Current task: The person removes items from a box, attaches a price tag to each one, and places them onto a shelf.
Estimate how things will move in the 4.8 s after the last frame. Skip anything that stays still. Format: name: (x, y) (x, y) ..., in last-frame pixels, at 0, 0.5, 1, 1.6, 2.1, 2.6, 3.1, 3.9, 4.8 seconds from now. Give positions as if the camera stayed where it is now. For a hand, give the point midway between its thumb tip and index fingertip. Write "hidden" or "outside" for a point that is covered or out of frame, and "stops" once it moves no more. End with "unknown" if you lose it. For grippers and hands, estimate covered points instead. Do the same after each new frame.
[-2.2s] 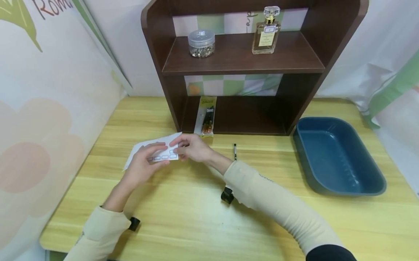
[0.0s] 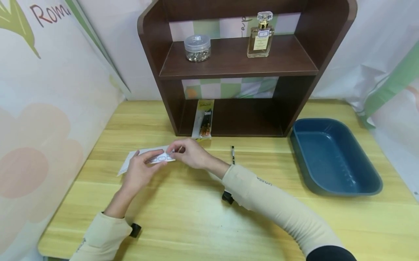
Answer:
small price tag sticker: (170, 153) (177, 156) (198, 156) (223, 156) (231, 157) (234, 153) (233, 154) (234, 154) (227, 145)
left hand: (173, 157) (174, 159) (177, 167) (184, 167) (224, 169) (243, 169) (245, 170) (244, 171) (239, 160)
right hand: (178, 155) (187, 158) (207, 158) (232, 156) (240, 155) (242, 150) (241, 151) (243, 152) (239, 141)

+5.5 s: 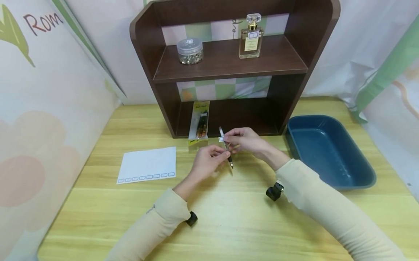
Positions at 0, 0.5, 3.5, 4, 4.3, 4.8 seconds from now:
small price tag sticker: (222, 139) (224, 137) (250, 113) stops
black and clear pen: (227, 148) (226, 146) (251, 123) (252, 124) (250, 121) (249, 120)
left hand: (237, 153) (237, 152) (262, 125) (262, 124) (260, 123) (259, 121)

